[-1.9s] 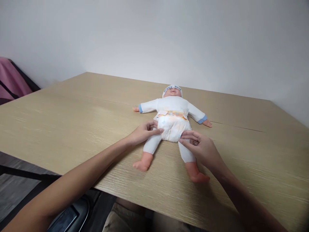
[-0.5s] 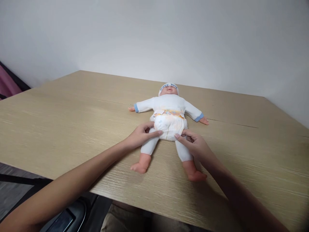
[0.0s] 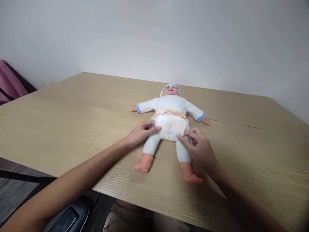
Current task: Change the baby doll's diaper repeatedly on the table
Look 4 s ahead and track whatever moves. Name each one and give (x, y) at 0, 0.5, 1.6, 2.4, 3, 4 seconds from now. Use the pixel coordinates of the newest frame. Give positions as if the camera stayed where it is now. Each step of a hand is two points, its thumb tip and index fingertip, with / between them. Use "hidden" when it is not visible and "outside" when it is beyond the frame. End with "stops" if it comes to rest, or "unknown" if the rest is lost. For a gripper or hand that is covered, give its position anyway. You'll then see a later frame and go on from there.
baby doll in white outfit: (170, 111) (170, 111) (171, 114) (178, 125) hidden outside
white diaper with orange print: (170, 126) (171, 126) (173, 127) (184, 143) hidden outside
left hand: (163, 127)/(161, 129) (157, 123)/(158, 126) (153, 107)/(150, 103) (151, 115)/(143, 109) outside outside
right hand: (179, 134)/(181, 138) (184, 131)/(187, 136) (188, 113)/(191, 108) (201, 117)/(200, 111) outside outside

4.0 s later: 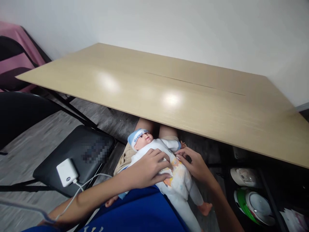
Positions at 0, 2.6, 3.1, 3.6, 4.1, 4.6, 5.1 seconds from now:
baby doll in white outfit: (163, 165) (154, 170) (150, 167) (150, 166) (150, 169) (148, 175) (169, 184)
white diaper with orange print: (178, 177) (175, 144) (170, 136) (170, 133) stops
left hand: (172, 177)/(172, 169) (185, 191)/(193, 178) (186, 199)/(189, 180) (187, 203)/(190, 182) (189, 211)/(196, 190) (122, 172)/(116, 160) (139, 162)/(139, 144)
right hand: (178, 153)/(176, 154) (178, 148)/(180, 153) (171, 145)/(180, 136) (165, 143)/(164, 132) (169, 145)/(169, 132) (151, 141)/(148, 140) (195, 159)/(190, 140)

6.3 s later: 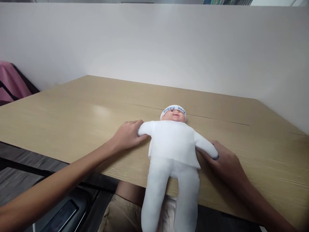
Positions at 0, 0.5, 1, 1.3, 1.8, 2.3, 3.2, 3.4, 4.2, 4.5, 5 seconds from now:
baby doll in white outfit: (174, 153) (173, 126) (173, 115) (174, 115) (172, 114) (171, 112) (172, 116) stops
white diaper with orange print: (168, 215) (168, 215) (168, 215) (168, 215) (168, 215) (168, 215) outside outside outside outside outside
left hand: (146, 134)/(141, 131) (153, 117)/(148, 113) (156, 107)/(150, 103) (156, 108)/(151, 103) (155, 108)/(149, 101) (141, 111)/(138, 102) outside/(170, 220) outside outside outside outside
right hand: (201, 148)/(203, 146) (192, 122)/(195, 122) (188, 111)/(194, 114) (188, 112)/(191, 113) (188, 112)/(191, 113) (196, 118)/(203, 110) outside/(176, 223) outside outside outside (154, 196)/(157, 172)

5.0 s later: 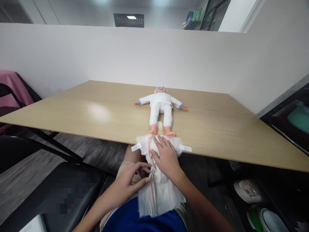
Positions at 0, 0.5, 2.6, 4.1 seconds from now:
baby doll in white outfit: (161, 102) (161, 102) (156, 94) (160, 102)
white diaper with orange print: (158, 175) (159, 161) (160, 122) (158, 121)
left hand: (150, 178)/(151, 167) (151, 128)/(168, 123) (169, 93)/(172, 90) (150, 127)/(150, 123)
right hand: (152, 149)/(153, 138) (152, 149)/(153, 137) (159, 108)/(159, 109) (166, 128)/(166, 120)

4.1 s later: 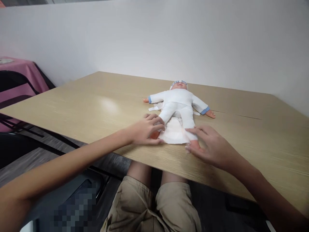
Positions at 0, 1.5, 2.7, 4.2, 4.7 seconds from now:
white diaper with orange print: (174, 130) (180, 115) (181, 117) (179, 112) (175, 114)
left hand: (162, 140)/(163, 132) (174, 93)/(171, 97) (196, 117)/(194, 107) (166, 108)/(169, 106) (160, 111)/(153, 112)
right hand: (187, 144)/(186, 131) (197, 103)/(198, 108) (202, 108)/(205, 117) (190, 112)/(188, 104) (167, 106)/(169, 102)

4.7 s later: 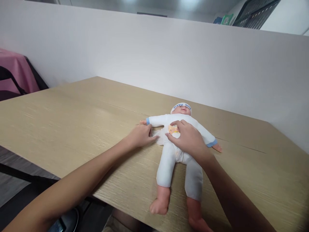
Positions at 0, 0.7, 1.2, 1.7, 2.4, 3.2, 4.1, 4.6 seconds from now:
white diaper with orange print: (176, 142) (181, 145) (181, 146) (181, 145) (184, 146) (181, 141) stops
left hand: (159, 135)/(151, 134) (176, 128)/(167, 131) (178, 120)/(175, 128) (173, 125)/(169, 125) (177, 137)/(176, 136) (175, 155)/(166, 154) (173, 154)/(170, 154) (172, 151)/(164, 144)
right hand: (168, 131)/(171, 127) (169, 132)/(169, 122) (174, 127)/(171, 118) (177, 123)/(173, 118) (186, 126)/(180, 123) (179, 159)/(180, 158) (180, 163)/(180, 158) (186, 156)/(193, 153)

